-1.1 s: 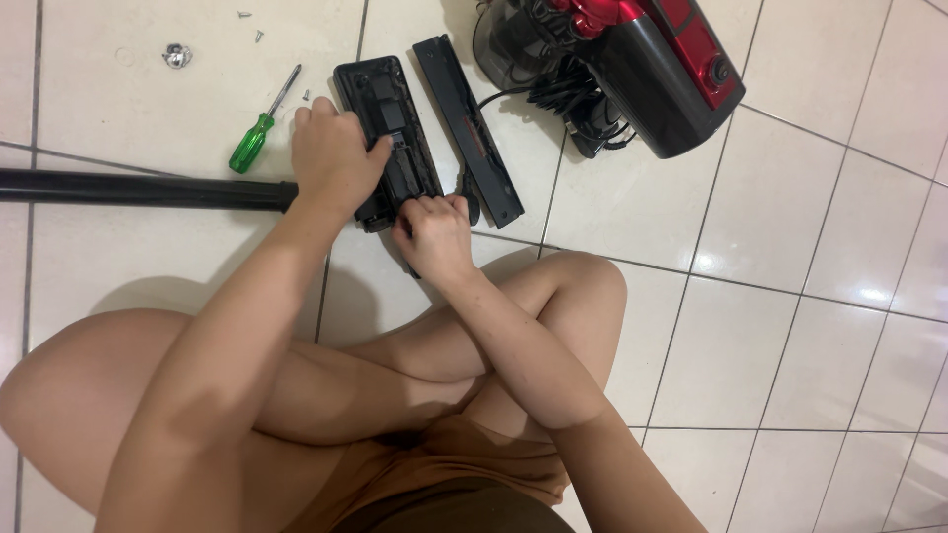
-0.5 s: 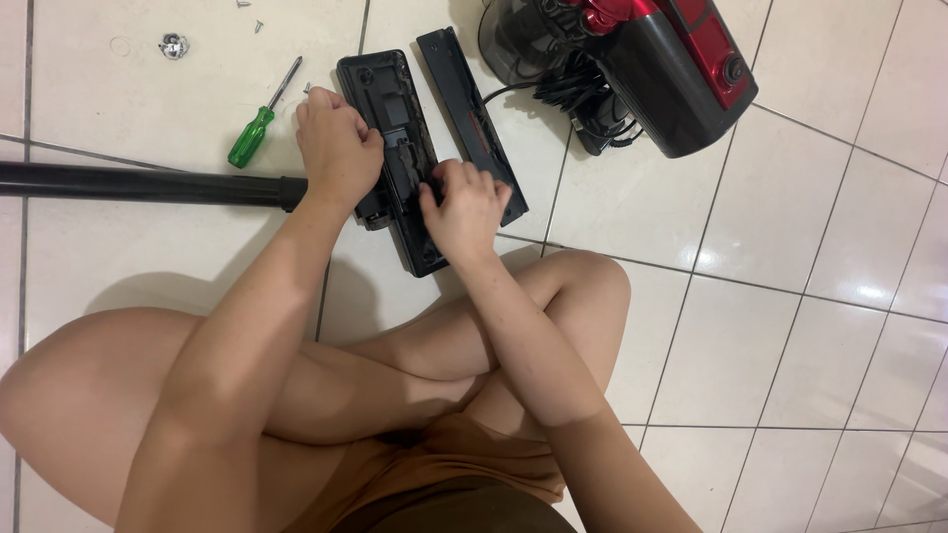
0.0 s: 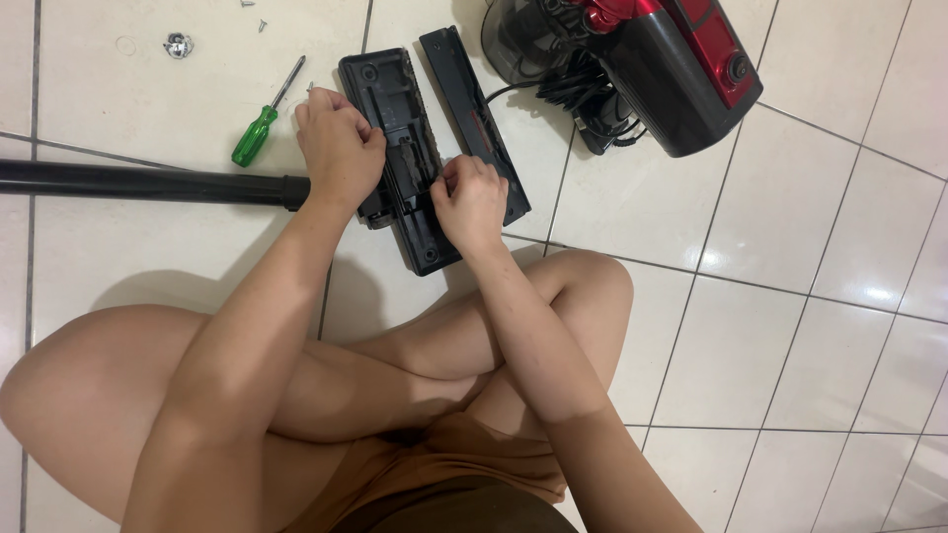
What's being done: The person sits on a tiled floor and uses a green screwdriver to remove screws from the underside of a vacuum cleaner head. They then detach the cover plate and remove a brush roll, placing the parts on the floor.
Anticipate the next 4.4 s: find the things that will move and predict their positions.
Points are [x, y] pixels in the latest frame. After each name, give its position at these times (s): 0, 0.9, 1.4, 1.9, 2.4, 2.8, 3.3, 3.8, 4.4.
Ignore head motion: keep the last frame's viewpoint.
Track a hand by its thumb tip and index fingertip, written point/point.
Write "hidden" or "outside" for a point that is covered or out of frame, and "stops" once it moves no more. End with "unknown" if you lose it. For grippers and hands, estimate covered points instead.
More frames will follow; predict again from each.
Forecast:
black plastic brush frame with bristles: [419, 151] [430, 147] [511, 141] [505, 139] stops
left hand: [376, 136]/[368, 149] [383, 120]/[370, 136] [362, 82]/[335, 106] [362, 92]/[337, 112] [356, 126]/[347, 120] [363, 136]/[353, 130] [364, 133]/[354, 131] [363, 132]/[354, 128] [357, 121]/[331, 90]
right hand: [442, 181]/[448, 180] [454, 166]/[461, 163] [535, 153]/[539, 152] [516, 154]/[530, 132] [399, 191]/[413, 187] [399, 187]/[409, 191] [401, 183]/[410, 187] [396, 187]/[407, 189] [400, 199]/[408, 158]

